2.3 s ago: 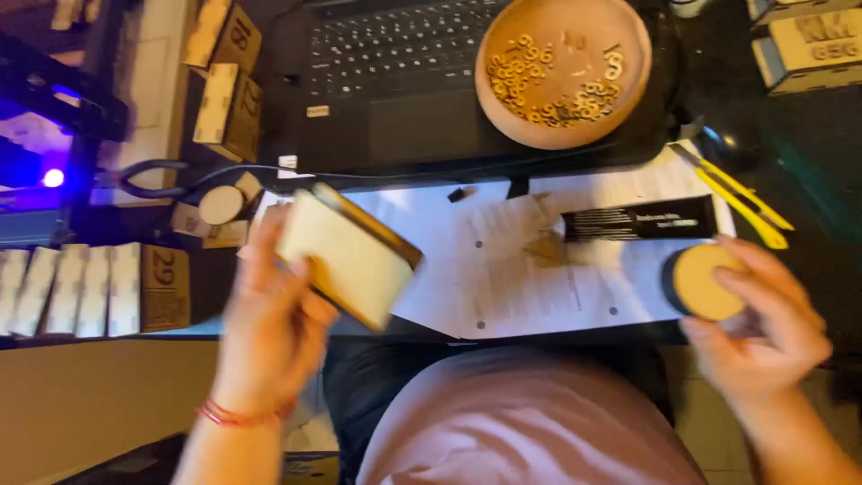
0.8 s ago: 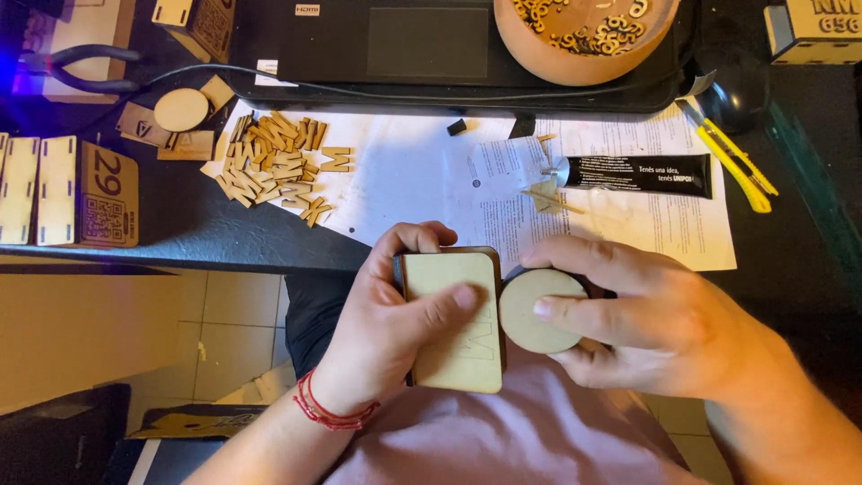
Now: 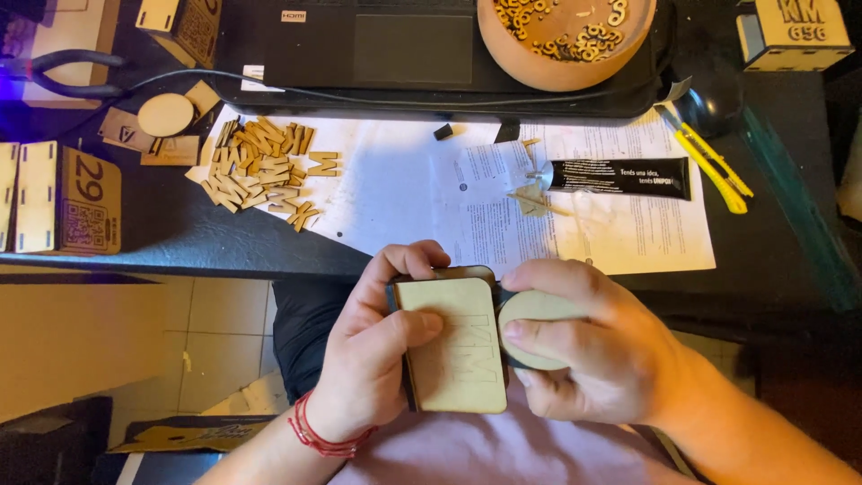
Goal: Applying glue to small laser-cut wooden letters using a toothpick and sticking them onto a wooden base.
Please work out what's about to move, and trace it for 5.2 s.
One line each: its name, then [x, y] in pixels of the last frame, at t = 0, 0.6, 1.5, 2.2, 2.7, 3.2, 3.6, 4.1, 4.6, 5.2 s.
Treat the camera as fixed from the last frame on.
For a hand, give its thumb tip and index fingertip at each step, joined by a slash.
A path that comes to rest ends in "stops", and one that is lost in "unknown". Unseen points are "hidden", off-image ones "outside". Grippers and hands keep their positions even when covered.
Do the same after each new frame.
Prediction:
engraved rectangular wooden base: [451, 342] [457, 354] [455, 332] [477, 326] [465, 337] [461, 336] [460, 337] [457, 333] [457, 304] [459, 232]
thick round wooden disc: [541, 329] [531, 343] hidden hidden hidden hidden hidden hidden hidden hidden
left hand: [437, 324]/[425, 284] [434, 316]/[430, 291] [411, 306]/[414, 281] [460, 335]/[445, 287] [430, 310]/[430, 294] [430, 309]/[428, 287] [431, 313]/[423, 294] [359, 293]/[377, 282] [406, 378]/[374, 265] [444, 273]/[425, 182]
right hand: [525, 365]/[518, 330] [532, 374]/[504, 348] [505, 366]/[485, 295] [550, 315]/[507, 274] [497, 338]/[468, 298] [489, 325]/[460, 297] [482, 329]/[451, 298] [494, 318]/[465, 296] [502, 276]/[497, 303] [515, 249]/[515, 199]

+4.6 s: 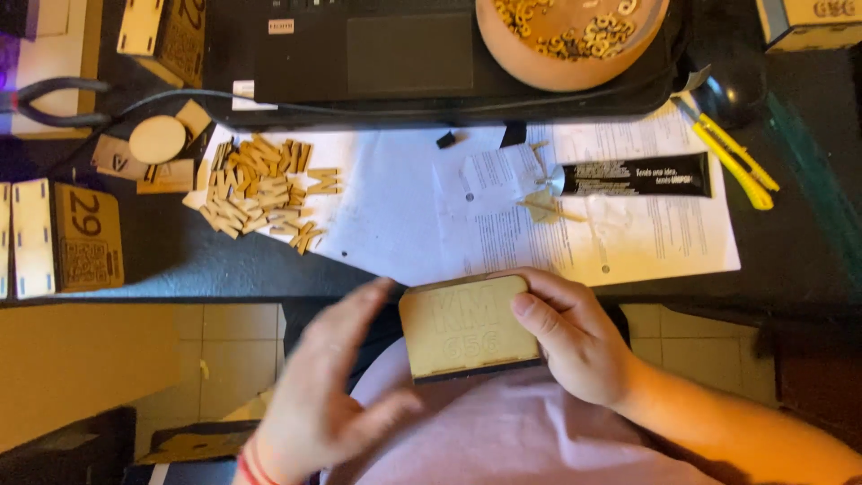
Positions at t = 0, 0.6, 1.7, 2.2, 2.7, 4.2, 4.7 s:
engraved rectangular wooden base: [469, 326] [467, 248] [464, 225] stops
wooden toothpick: [552, 212] [552, 212] [559, 199] [547, 190] [584, 167] [602, 182] [558, 199]
left hand: [420, 408]/[381, 294] [453, 290]/[429, 199] [465, 263]/[434, 168] [464, 257]/[436, 170] [464, 258]/[436, 168] [338, 233]/[336, 220] [260, 235]/[266, 226]
right hand: [515, 300]/[511, 326] [527, 267]/[524, 211] [590, 214]/[581, 213] [578, 207]/[568, 204] [603, 186]/[599, 174] [624, 200]/[624, 194] [571, 209]/[570, 204]

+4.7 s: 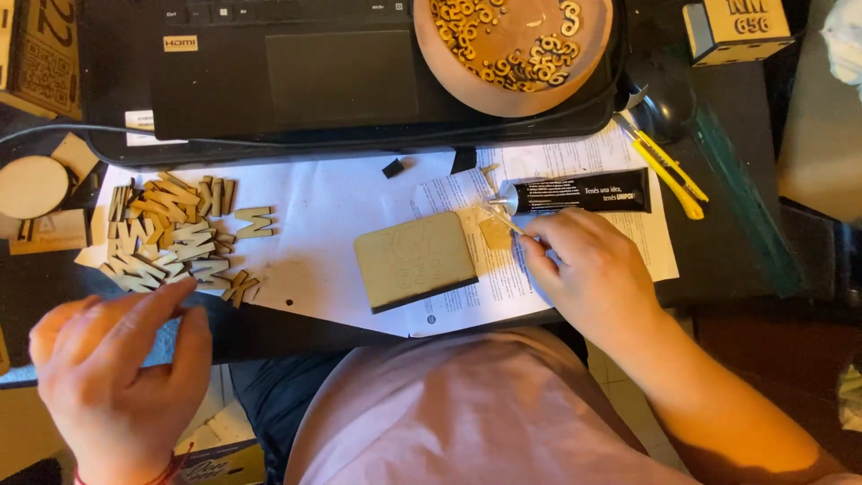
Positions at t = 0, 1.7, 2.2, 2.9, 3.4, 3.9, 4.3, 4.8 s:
wooden toothpick: [515, 226] hidden [612, 221] [582, 275] [569, 278] [490, 341] [386, 436] [375, 460]
wooden letter K: [240, 287] [240, 287] [240, 287] [240, 287] [247, 290] [295, 336] [281, 405] [296, 420]
left hand: [183, 299]/[190, 288] [204, 322]/[193, 298] [168, 319]/[176, 295] [180, 267]/[163, 263] [212, 324]/[246, 280] [277, 385]/[299, 306] outside/[260, 404] outside/[273, 427]
right hand: [529, 239]/[527, 235] [604, 216]/[650, 212] [616, 236]/[618, 256] [585, 299]/[565, 297] [572, 300]/[554, 302] [513, 366]/[491, 355] [449, 433]/[430, 425] [440, 442]/[426, 441]

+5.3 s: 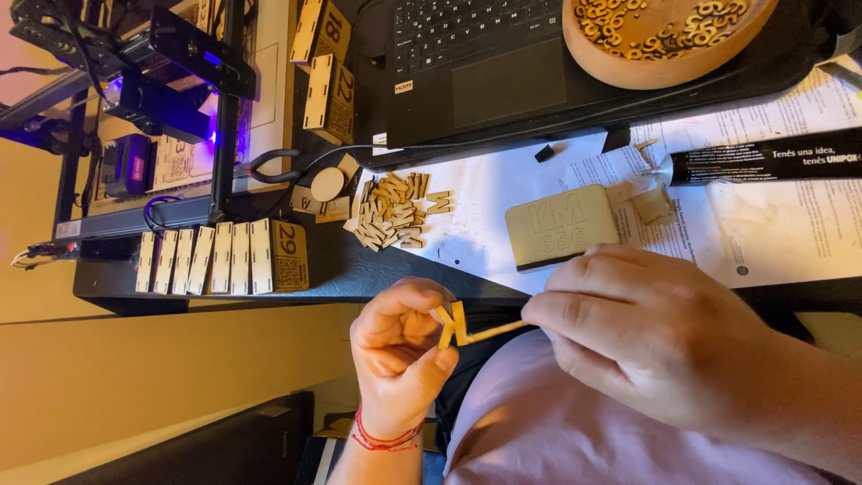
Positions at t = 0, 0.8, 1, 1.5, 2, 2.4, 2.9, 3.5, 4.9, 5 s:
wooden toothpick: [494, 331] [506, 333] [506, 327] [515, 313] [520, 327] [524, 326] [524, 319] [507, 326] [513, 308] [510, 309]
wooden letter K: [451, 325] [460, 325] [462, 326] [469, 327] [468, 326] [470, 325] [475, 321] [479, 309] [483, 320] [484, 320]
left hand: [453, 348]/[435, 302] [460, 344]/[443, 301] [465, 346]/[447, 302] [471, 346]/[457, 301] [470, 348]/[457, 298] [471, 346]/[459, 298] [477, 344]/[460, 298] [493, 337]/[458, 295] [490, 347]/[458, 299] [489, 348]/[460, 298]
right hand: [545, 320]/[531, 313] [552, 312]/[538, 311] [554, 308]/[542, 307] [562, 304]/[553, 300] [565, 318]/[558, 307] [567, 314]/[560, 308] [572, 298]/[561, 301] [553, 332]/[543, 313] [565, 317]/[552, 290] [561, 316]/[548, 291]

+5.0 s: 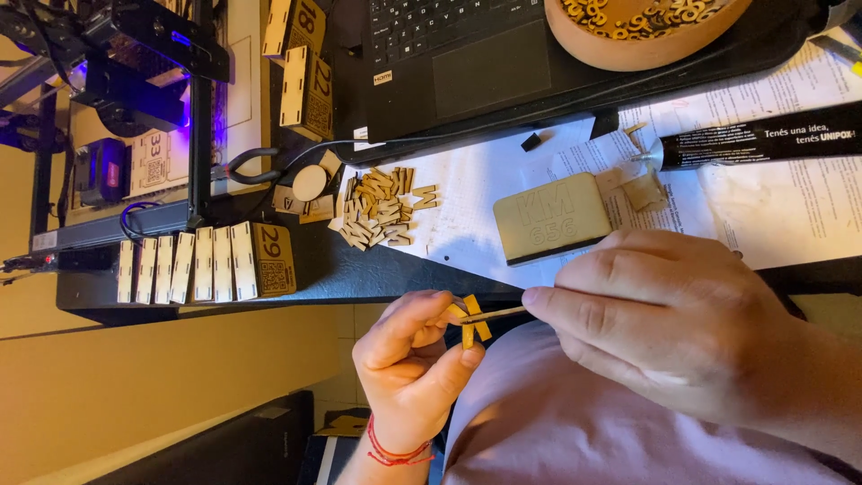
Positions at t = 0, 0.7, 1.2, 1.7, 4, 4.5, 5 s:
wooden toothpick: [493, 314] [500, 318] [510, 321] [511, 325] hidden [698, 239] [595, 263]
wooden letter K: [471, 321] [475, 327] [481, 330] [479, 335] hidden [532, 214] [526, 209]
left hand: [476, 351]/[444, 300] [479, 352]/[454, 296] [483, 351]/[461, 302] [477, 364]/[467, 304] [498, 243]/[501, 213] [525, 219]/[541, 187] [526, 221]/[535, 182]
right hand: [546, 318]/[532, 294] [562, 324]/[542, 302] [575, 334]/[556, 308] [571, 333]/[553, 311] outside [726, 239]/[722, 233] [629, 247]/[616, 241]

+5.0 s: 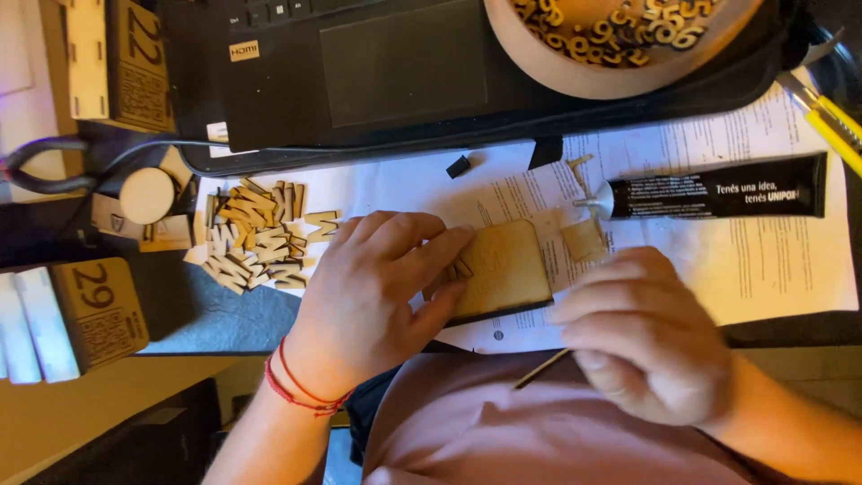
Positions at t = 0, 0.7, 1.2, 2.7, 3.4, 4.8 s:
engraved rectangular wooden base: [493, 271] [477, 267] [475, 266] [473, 265] [462, 273] [467, 278]
wooden toothpick: [543, 368] [463, 327] [465, 335] [479, 270] [461, 231] [485, 234]
wooden letter K: [455, 269] [436, 245] [429, 243] [429, 246] [437, 254] [446, 255]
left hand: [454, 283]/[467, 234] [430, 261]/[425, 239] [423, 261]/[423, 237] [421, 265]/[423, 243] [425, 258]/[425, 239] [421, 241]/[426, 228]
right hand: [585, 356]/[568, 336] [497, 301]/[495, 306] [500, 313]/[499, 313] [482, 292]/[490, 281] [459, 263]/[467, 254] [474, 279]/[489, 263]

